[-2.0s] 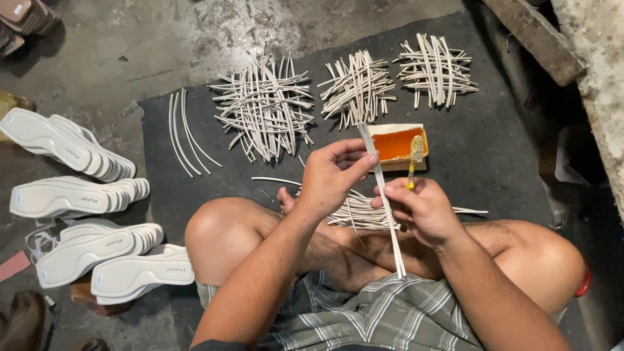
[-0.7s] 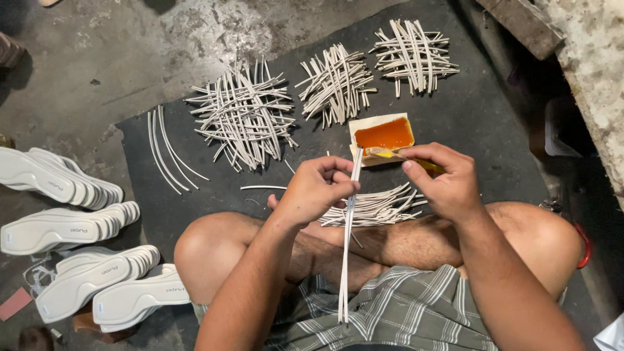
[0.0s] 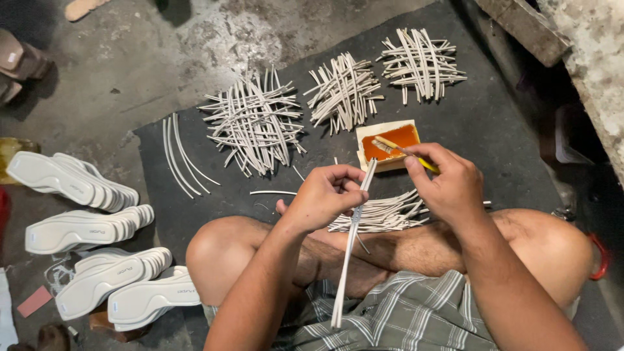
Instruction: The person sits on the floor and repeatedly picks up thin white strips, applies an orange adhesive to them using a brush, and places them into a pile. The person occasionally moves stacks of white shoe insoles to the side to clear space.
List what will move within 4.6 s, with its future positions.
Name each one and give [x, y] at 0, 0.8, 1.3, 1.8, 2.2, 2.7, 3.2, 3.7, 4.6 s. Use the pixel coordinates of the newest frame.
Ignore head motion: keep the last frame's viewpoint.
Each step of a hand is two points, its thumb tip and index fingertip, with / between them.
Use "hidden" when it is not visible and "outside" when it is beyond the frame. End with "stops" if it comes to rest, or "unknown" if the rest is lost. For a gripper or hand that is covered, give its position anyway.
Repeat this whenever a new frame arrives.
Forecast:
yellow-handled glue brush: [409, 156] [399, 170] [406, 168] [438, 147] [426, 158] [427, 159] [411, 162] [411, 166] [412, 141]
pair of thin white strips: [350, 242] [357, 164] [344, 164] [360, 198] [377, 219] [377, 223] [364, 245] [348, 246] [154, 177]
left hand: [364, 194]/[366, 181] [323, 137]/[317, 129] [372, 185]/[382, 177] [381, 185]/[379, 174] [389, 191]/[386, 182] [387, 187]/[383, 179] [375, 186]/[376, 174] [369, 186]/[371, 181] [144, 148]/[138, 144]
right hand: [408, 163]/[410, 157] [385, 187]/[380, 192] [399, 184]/[396, 181] [411, 161]/[412, 157] [403, 167]/[403, 162] [398, 168]/[397, 160] [417, 165]/[414, 154] [414, 165]/[411, 155] [410, 146]/[414, 142]

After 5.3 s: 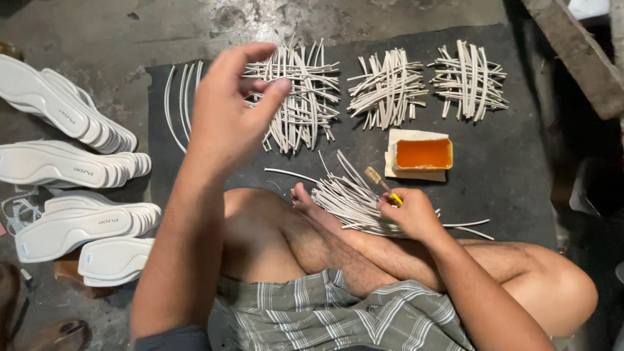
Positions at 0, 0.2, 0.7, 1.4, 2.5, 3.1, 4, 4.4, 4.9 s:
yellow-handled glue brush: [388, 191] [414, 186] [413, 188] [462, 197] [482, 190] [468, 176] [457, 177] [454, 183] [458, 175]
pair of thin white strips: hidden [394, 188] [395, 194] [417, 226] [398, 253] [397, 262] [378, 240] [368, 249] [383, 239]
left hand: [282, 88]/[268, 53] [358, 154]/[341, 134] [391, 185]/[385, 166] [423, 218]/[410, 188] [437, 215]/[435, 206] [430, 215]/[425, 201] [409, 184]/[405, 177] stops
right hand: [379, 204]/[383, 202] [397, 200]/[397, 202] [398, 205]/[395, 204] [429, 215]/[424, 208] [444, 207]/[442, 194] [455, 188]/[453, 178] [454, 180]/[455, 168] [455, 187]/[458, 177] [449, 181]/[453, 171]

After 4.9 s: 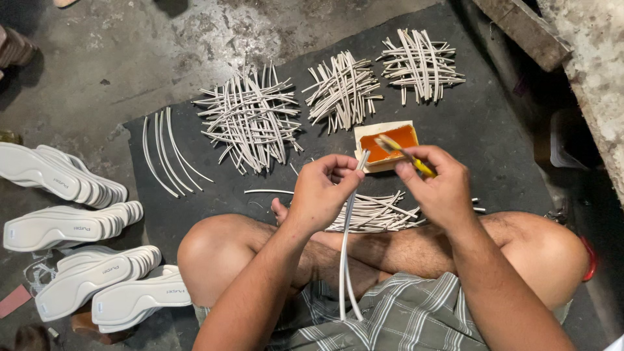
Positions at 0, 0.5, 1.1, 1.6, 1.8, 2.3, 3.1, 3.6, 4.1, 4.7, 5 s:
yellow-handled glue brush: [409, 157] [376, 190] [413, 163] [433, 158] [429, 162] [409, 156] [431, 138] [418, 142] [356, 190] [362, 182] [357, 189]
pair of thin white strips: [346, 234] [334, 161] [342, 144] [358, 216] [365, 230] [352, 233] [283, 174] [133, 161] stops
left hand: [359, 173]/[356, 167] [313, 122]/[307, 117] [372, 191]/[365, 188] [388, 188]/[387, 179] [389, 191]/[385, 183] [374, 179]/[376, 165] [283, 121]/[280, 110] [125, 135]/[118, 132] [117, 110]/[101, 101] [273, 101]/[257, 76] [294, 119]/[283, 103]
right hand: [401, 165]/[405, 154] [358, 209]/[353, 204] [395, 169]/[394, 171] [402, 176]/[399, 169] [397, 174]/[395, 168] [417, 159]/[417, 150] [438, 140]/[437, 136] [419, 150]/[423, 147] [351, 205]/[359, 195] [359, 195]/[362, 187] [357, 202]/[363, 197]

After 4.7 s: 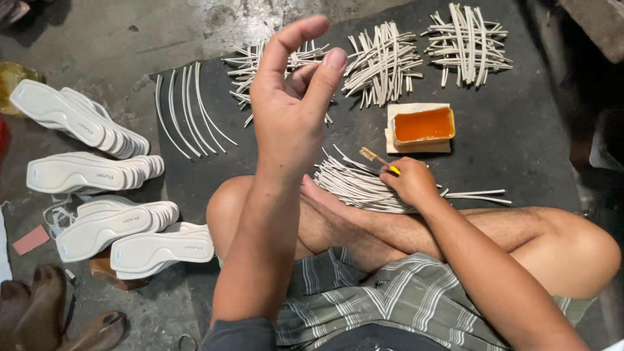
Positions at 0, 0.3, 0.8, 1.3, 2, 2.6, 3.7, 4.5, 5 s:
yellow-handled glue brush: [386, 165] [379, 171] [432, 151] [447, 149] [482, 147] [466, 133] [449, 145] [416, 161] [436, 149]
pair of thin white strips: hidden hidden [392, 135] [404, 163] [376, 189] [374, 200] [364, 212] [382, 151] [368, 106]
left hand: [336, 64]/[320, 36] [340, 89]/[329, 71] [391, 130]/[383, 111] [418, 150]/[419, 136] [428, 172]/[423, 161] [421, 166]/[419, 150] [411, 155]/[409, 147] [383, 101]/[378, 95] [389, 133]/[380, 137]
right hand: [382, 177]/[385, 170] [379, 184]/[385, 180] [410, 170]/[410, 171] [420, 171]/[421, 169] [441, 161]/[442, 159] [454, 140]/[452, 125] [450, 151]/[451, 141] [398, 174]/[387, 174] [414, 159]/[411, 161]

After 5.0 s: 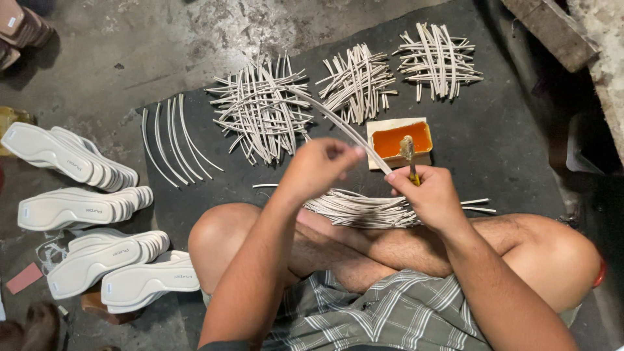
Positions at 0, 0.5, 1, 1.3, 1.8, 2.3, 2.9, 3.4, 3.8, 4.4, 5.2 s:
yellow-handled glue brush: [411, 166] [436, 165] [427, 161] [427, 159] [439, 139] [438, 139] [394, 169] [371, 187] [372, 189] [412, 170] [412, 174]
pair of thin white strips: [346, 127] [390, 180] [361, 227] [363, 229] [213, 129] [149, 133] [161, 128] stops
pair of thin white strips: hidden hidden hidden hidden hidden hidden hidden hidden [367, 188] [382, 158] [377, 172]
left hand: [362, 154]/[355, 158] [398, 177]/[399, 167] [387, 166]/[388, 163] [389, 169]/[390, 164] [209, 82]/[200, 75] [115, 124]/[111, 125] [122, 103]/[89, 115] [168, 93]/[122, 67] [294, 120]/[275, 105] [323, 135]/[348, 129] [371, 156]/[368, 143]
right hand: [391, 177]/[389, 178] [413, 170]/[414, 170] [434, 165]/[434, 157] [435, 163]/[432, 155] [446, 148]/[445, 141] [444, 147]/[444, 146] [380, 184]/[388, 173] [366, 200]/[372, 194] [375, 199]/[377, 192] [389, 188]/[389, 185] [387, 193]/[383, 188]

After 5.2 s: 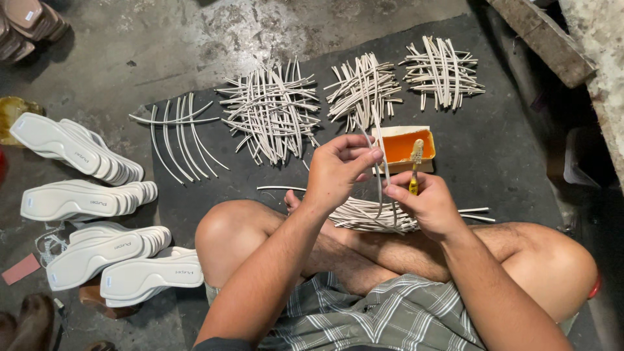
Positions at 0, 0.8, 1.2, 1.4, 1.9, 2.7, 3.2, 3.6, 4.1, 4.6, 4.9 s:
yellow-handled glue brush: [414, 172] [449, 157] [452, 162] [455, 162] [430, 146] [429, 159] [424, 164] [407, 178] [412, 170] [436, 164] [438, 164]
pair of thin white strips: [381, 168] [377, 214] [366, 216] [371, 221] [366, 220] [358, 220] [355, 221] [375, 200] [361, 135] [369, 202] [376, 220]
left hand: [377, 151]/[374, 140] [391, 182]/[400, 178] [401, 186]/[401, 176] [403, 183]/[402, 173] [390, 172]/[389, 167] [380, 171]/[377, 167] [381, 169]/[378, 166] [378, 150]/[374, 147] [360, 141]/[357, 150] [398, 183]/[398, 173] [396, 189]/[396, 181]
right hand: [390, 189]/[386, 184] [425, 172]/[415, 157] [417, 174]/[413, 172] [416, 172]/[413, 166] [429, 153]/[433, 141] [430, 166]/[431, 154] [425, 169]/[424, 158] [387, 186]/[381, 185] [393, 182]/[389, 185] [411, 179]/[411, 176] [410, 176]/[410, 176]

